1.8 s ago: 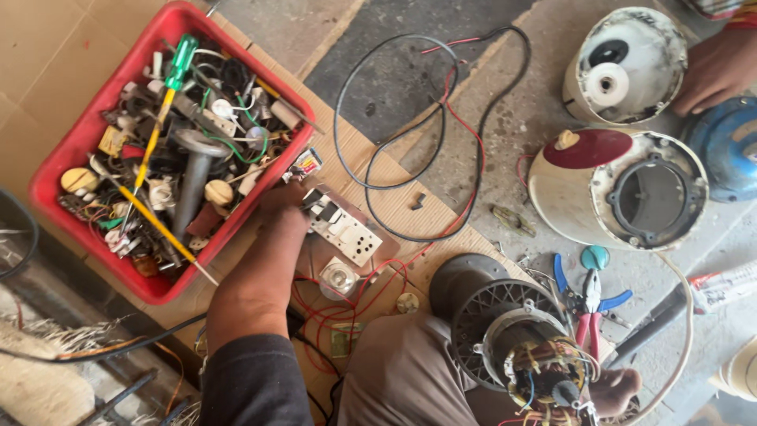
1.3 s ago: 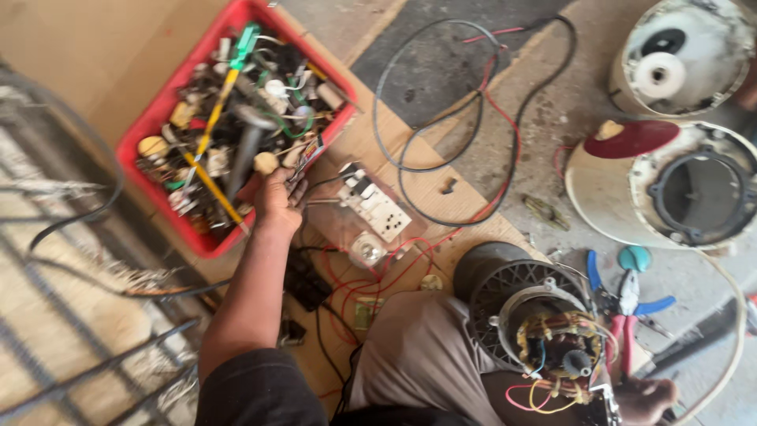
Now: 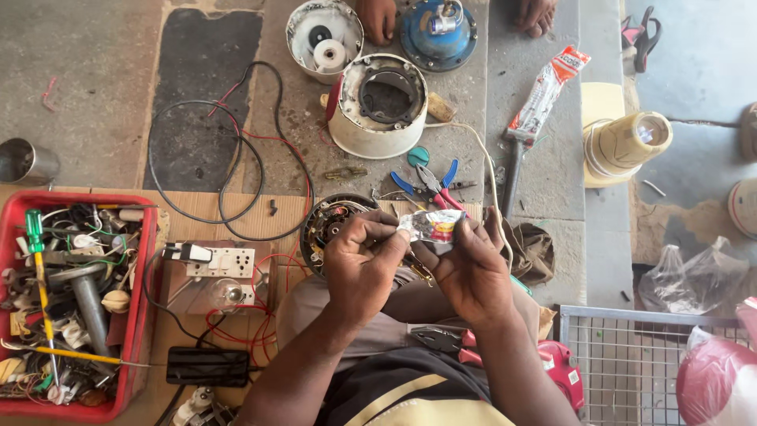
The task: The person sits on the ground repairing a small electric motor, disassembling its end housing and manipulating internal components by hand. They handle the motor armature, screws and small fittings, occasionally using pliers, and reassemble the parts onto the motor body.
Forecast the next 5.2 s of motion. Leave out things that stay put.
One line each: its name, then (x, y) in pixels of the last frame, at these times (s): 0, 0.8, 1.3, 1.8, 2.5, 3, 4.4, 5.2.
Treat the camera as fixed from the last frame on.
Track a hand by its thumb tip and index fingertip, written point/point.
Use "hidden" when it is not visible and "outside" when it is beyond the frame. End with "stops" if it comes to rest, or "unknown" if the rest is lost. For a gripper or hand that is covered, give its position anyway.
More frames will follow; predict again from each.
printed foil glue packet: (428, 225) (411, 185) hidden hidden hidden hidden hidden hidden
small white glue tube: hidden (447, 236) (519, 260) (442, 203) (409, 209) (405, 201) (400, 205) (411, 200)
left hand: (403, 234)/(396, 237) (378, 210)/(375, 212) (503, 258)/(504, 240) (439, 190)/(435, 192) (405, 193)/(389, 188) (399, 188)/(399, 187) (394, 196)/(391, 192) (401, 191)/(402, 190)
right hand: (467, 226)/(456, 213) (464, 255)/(466, 244) (528, 274)/(528, 256) (440, 205)/(435, 193) (398, 194)/(396, 180) (403, 189)/(403, 177) (399, 193)/(398, 186) (411, 187)/(409, 180)

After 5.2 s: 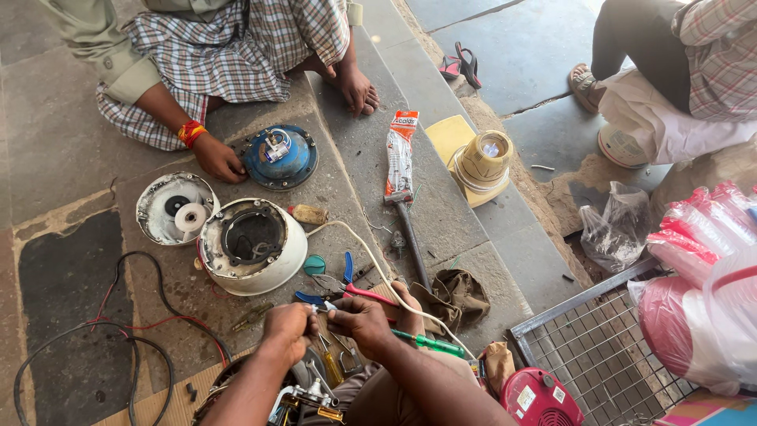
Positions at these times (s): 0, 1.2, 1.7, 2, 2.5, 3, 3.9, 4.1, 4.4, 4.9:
small white glue tube: (328, 308) (367, 335) (362, 344) (358, 342) (355, 337) (400, 290) (337, 352) (333, 351) (331, 355) (325, 354)
silver metal motor end bracket: (305, 398) (305, 398) (305, 398) (305, 398) (319, 386) (308, 378) (294, 368) stops
left hand: (317, 301)/(318, 301) outside outside (370, 423)/(372, 405) (326, 371)/(344, 354) (317, 355)/(338, 346) (308, 359)/(326, 349) stops
right hand: (317, 300)/(315, 292) (365, 341)/(368, 334) (357, 350)/(359, 344) (350, 348)/(350, 341) (346, 342)/(349, 333) (403, 294)/(395, 283) (348, 356)/(338, 342) (345, 358)/(336, 343) (343, 361)/(332, 348) (336, 359)/(326, 348)

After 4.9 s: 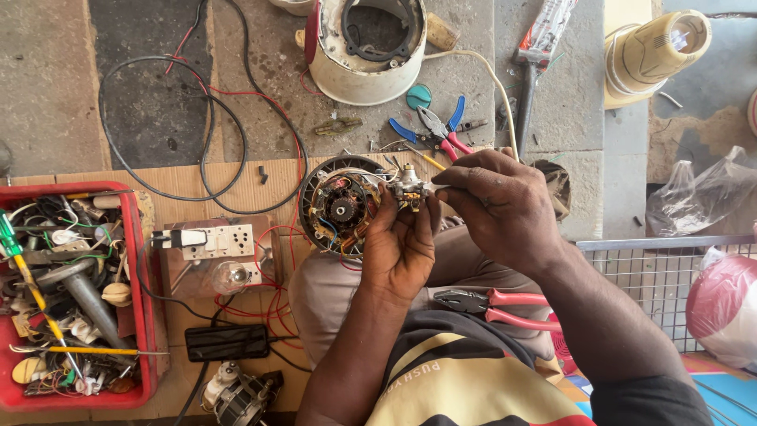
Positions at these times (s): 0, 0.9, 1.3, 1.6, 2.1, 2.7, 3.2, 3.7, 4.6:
small white glue tube: (435, 187) (433, 184) (433, 179) (433, 179) (438, 178) (437, 177) (440, 174) (479, 135) (393, 164)
silver metal motor end bracket: (409, 186) (425, 182) (439, 178) (442, 180) (446, 179) (444, 179) (440, 180) (420, 200) (408, 219)
left hand: (385, 191)/(408, 186) (395, 189)/(420, 182) (411, 185)/(436, 180) (414, 185)/(442, 178) (419, 187)/(443, 180) (418, 186)/(443, 182) (413, 186)/(442, 184) (389, 207)/(417, 209) (379, 225)/(404, 224)
right hand: (444, 197)/(440, 181) (445, 191)/(441, 175) (454, 182)/(449, 170) (457, 182)/(450, 170) (462, 181)/(456, 170) (462, 181)/(455, 168) (458, 180)/(453, 166) (483, 129)/(477, 108) (402, 208)/(438, 199)

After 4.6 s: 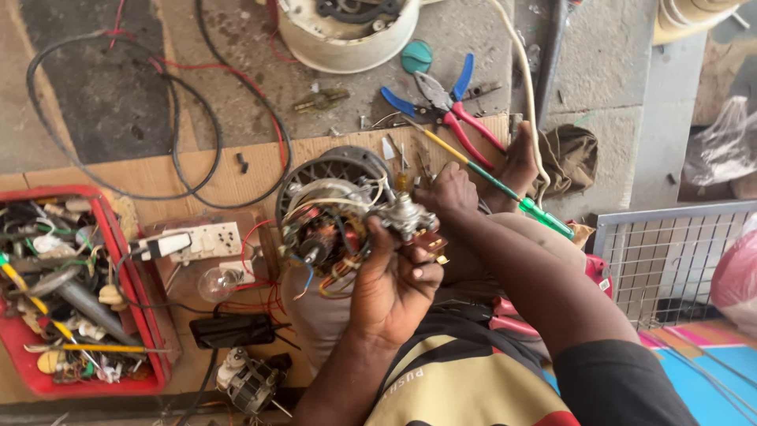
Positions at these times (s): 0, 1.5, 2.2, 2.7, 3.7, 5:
silver metal motor end bracket: (405, 217) (455, 186) (449, 189) (455, 191) (461, 190) (453, 195)
left hand: (372, 224)/(400, 220) (422, 192)/(446, 189) (420, 199)/(445, 199) (426, 199)/(444, 195) (437, 208)/(443, 206) (431, 212)/(439, 213)
right hand: (403, 183)/(443, 170) (484, 237)/(505, 192) (472, 242)/(492, 192) (481, 243)/(503, 187) (489, 235)/(504, 185) (481, 240)/(487, 189)

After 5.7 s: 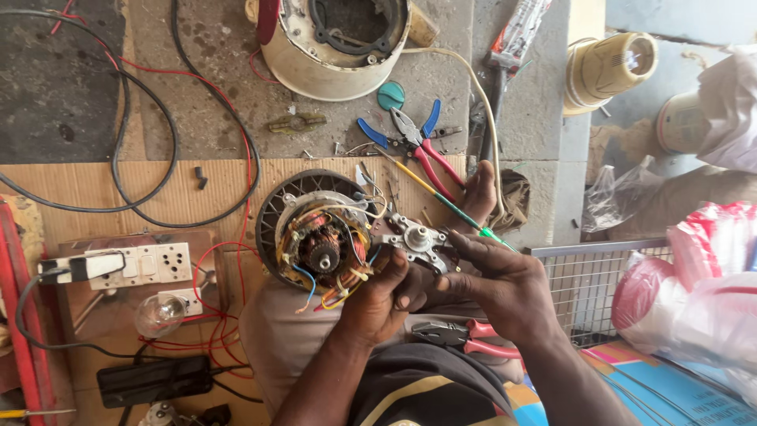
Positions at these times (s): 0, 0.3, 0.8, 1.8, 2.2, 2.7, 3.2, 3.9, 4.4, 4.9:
silver metal motor end bracket: (418, 240) (418, 253) (417, 258) (412, 249) (413, 239) (399, 224) (381, 217) (387, 213) stops
left hand: (398, 253)/(408, 263) (398, 266)/(408, 275) (398, 274)/(409, 277) (395, 262)/(409, 258) (398, 252)/(405, 254) (383, 237)/(384, 245) (365, 219)/(373, 226) (372, 214)/(380, 225) (372, 218)/(380, 227) (373, 222)/(378, 230)
right hand: (447, 283)/(450, 238) (443, 297)/(447, 250) (443, 305)/(445, 255) (439, 294)/(444, 247) (441, 282)/(446, 238) (428, 267)/(437, 222) (400, 256)/(408, 216) (404, 254)/(413, 212) stops

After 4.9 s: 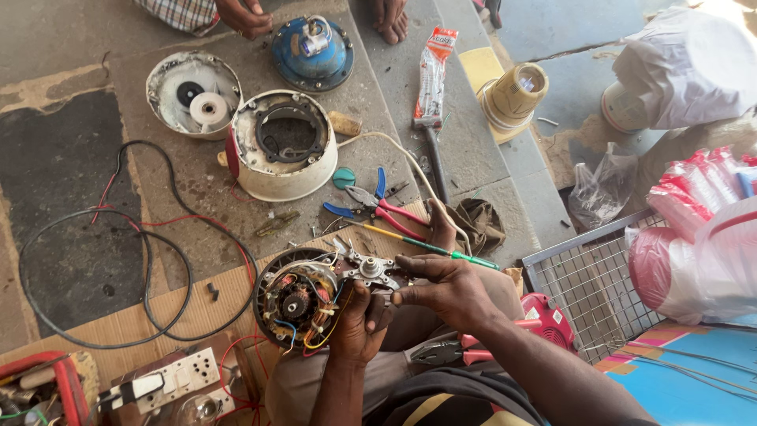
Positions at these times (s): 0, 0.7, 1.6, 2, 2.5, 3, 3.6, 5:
silver metal motor end bracket: (371, 270) (384, 268) (385, 270) (385, 269) (386, 269) (391, 268) (397, 283) (391, 293)
left hand: (358, 280)/(365, 285) (370, 282)/(380, 283) (373, 285)/(380, 284) (374, 286)/(378, 289) (374, 285)/(377, 289) (377, 284)/(382, 287) (376, 300)/(387, 290) (384, 283)/(375, 273)
right hand: (399, 299)/(397, 264) (411, 301)/(417, 263) (411, 300)/(417, 262) (411, 301)/(416, 261) (412, 302)/(417, 263) (421, 298)/(422, 257) (434, 284)/(421, 273) (410, 297)/(412, 283)

